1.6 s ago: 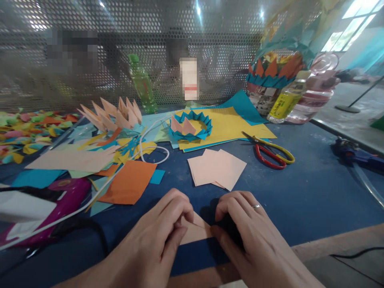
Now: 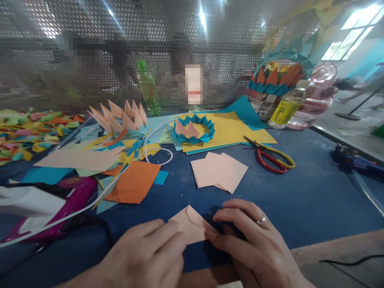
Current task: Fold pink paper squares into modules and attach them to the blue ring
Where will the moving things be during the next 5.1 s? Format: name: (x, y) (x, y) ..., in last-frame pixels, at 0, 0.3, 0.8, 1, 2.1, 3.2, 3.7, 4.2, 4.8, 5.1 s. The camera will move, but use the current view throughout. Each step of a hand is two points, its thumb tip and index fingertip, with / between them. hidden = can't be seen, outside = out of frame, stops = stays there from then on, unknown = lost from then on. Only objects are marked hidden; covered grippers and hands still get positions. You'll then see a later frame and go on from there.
folded pink paper piece: (191, 226) (191, 227) (193, 230) (193, 230) (195, 232) (199, 229) (196, 229) (195, 228) (193, 228) (191, 224)
left hand: (175, 255)/(183, 264) (167, 214)/(180, 224) (184, 216)/(206, 218) (184, 219)/(206, 218) (189, 232)/(201, 224) (195, 245)/(208, 229) (188, 255)/(200, 231) (181, 245)/(199, 222) (174, 231)/(190, 213) (208, 267)/(214, 232)
right hand: (218, 231)/(206, 232) (225, 234)/(207, 235) (222, 238)/(205, 236) (220, 238)/(206, 234) (221, 244)/(208, 234) (220, 236)/(210, 235) (222, 239)/(208, 231) (223, 239)/(211, 232) (224, 237)/(214, 237) (228, 239)/(214, 237)

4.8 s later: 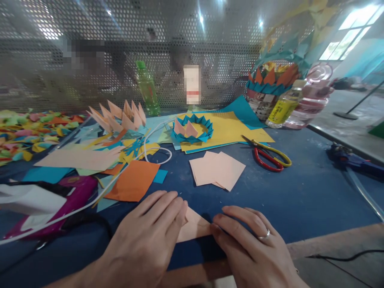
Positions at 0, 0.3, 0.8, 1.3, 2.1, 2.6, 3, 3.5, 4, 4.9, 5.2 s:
folded pink paper piece: (191, 224) (190, 220) (192, 225) (200, 243) (187, 222) (189, 216) (190, 216) (196, 215) (198, 212) stops
left hand: (173, 226)/(189, 210) (206, 260)/(212, 228) (186, 220)/(193, 204) (211, 229)/(213, 216) (213, 215)/(207, 198) (208, 194)/(191, 191) (188, 196)/(181, 185) (194, 234)/(205, 224) (197, 217)/(193, 226) (193, 208)/(186, 220) (190, 211)/(191, 215)
right hand: (222, 233)/(212, 233) (226, 234)/(212, 233) (228, 239)/(215, 235) (248, 234)/(225, 223) (247, 233)/(227, 226) (188, 240)/(173, 233) (214, 219)/(204, 224) (211, 221)/(209, 228) (211, 213)/(212, 219) (210, 207)/(216, 214) (216, 208)/(217, 206)

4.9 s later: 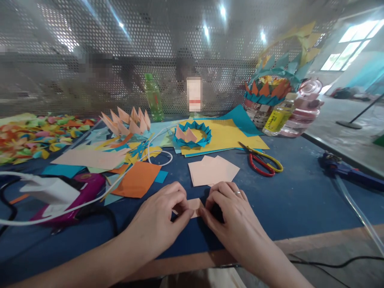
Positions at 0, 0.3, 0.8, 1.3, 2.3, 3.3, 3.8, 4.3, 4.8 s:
folded pink paper piece: (192, 208) (192, 208) (193, 208) (189, 209) (199, 223) (199, 219) (197, 220) (198, 214) (197, 219)
left hand: (189, 205)/(182, 216) (186, 208)/(187, 211) (176, 226)/(196, 220) (171, 236)/(189, 222) (167, 248)/(191, 223) (196, 253)/(200, 236) (190, 261)/(203, 249) (186, 245)/(204, 238) (192, 219)/(196, 235)
right hand: (204, 206)/(209, 212) (210, 207)/(210, 205) (213, 207)/(195, 202) (211, 213)/(190, 212) (214, 223)/(201, 233) (204, 230)/(202, 235) (201, 227)/(201, 229) (203, 224)/(207, 227) (200, 227)/(203, 230)

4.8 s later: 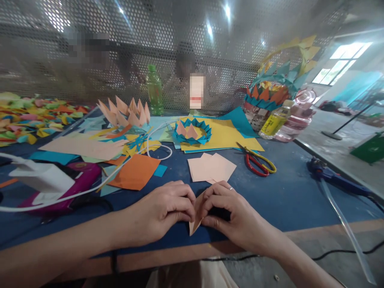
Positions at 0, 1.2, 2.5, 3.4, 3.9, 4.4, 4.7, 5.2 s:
left hand: (191, 212)/(195, 227) (191, 217)/(201, 217) (171, 247)/(188, 252) (161, 248)/(189, 252) (165, 241)/(188, 245) (171, 236)/(185, 246) (169, 234)/(195, 244) (174, 206)/(195, 215)
right hand: (199, 220)/(202, 223) (198, 216)/(201, 217) (202, 216)/(205, 220) (201, 211)/(204, 218) (202, 213)/(204, 217) (210, 205)/(205, 207) (213, 204)/(205, 207) (216, 233)/(196, 219)

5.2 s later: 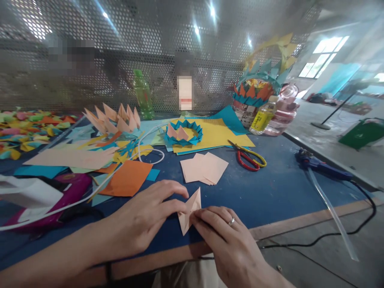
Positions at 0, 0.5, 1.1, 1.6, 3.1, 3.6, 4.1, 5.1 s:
left hand: (167, 209)/(188, 216) (172, 208)/(193, 213) (173, 210)/(193, 216) (177, 212)/(193, 216) (178, 214)/(190, 209) (182, 215)/(183, 211) (186, 220)/(197, 226) (190, 214)/(188, 224)
right hand: (210, 231)/(190, 219) (207, 243)/(189, 221) (209, 239)/(194, 217) (212, 238)/(193, 217) (194, 234)/(194, 216) (200, 207)/(200, 203) (203, 209)/(197, 216) (202, 219)/(202, 229)

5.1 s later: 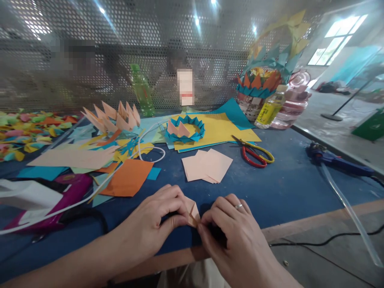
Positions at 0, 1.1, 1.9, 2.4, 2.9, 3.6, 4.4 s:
left hand: (191, 215)/(190, 227) (193, 211)/(187, 221) (188, 208)/(190, 218) (180, 243)/(199, 231) (191, 246)/(195, 230) (176, 212)/(188, 207) (182, 205)/(181, 204)
right hand: (205, 220)/(205, 231) (202, 218)/(207, 228) (205, 229)/(194, 222) (205, 232)/(196, 225) (203, 227)/(195, 227) (206, 237)/(199, 239) (208, 244)/(199, 240)

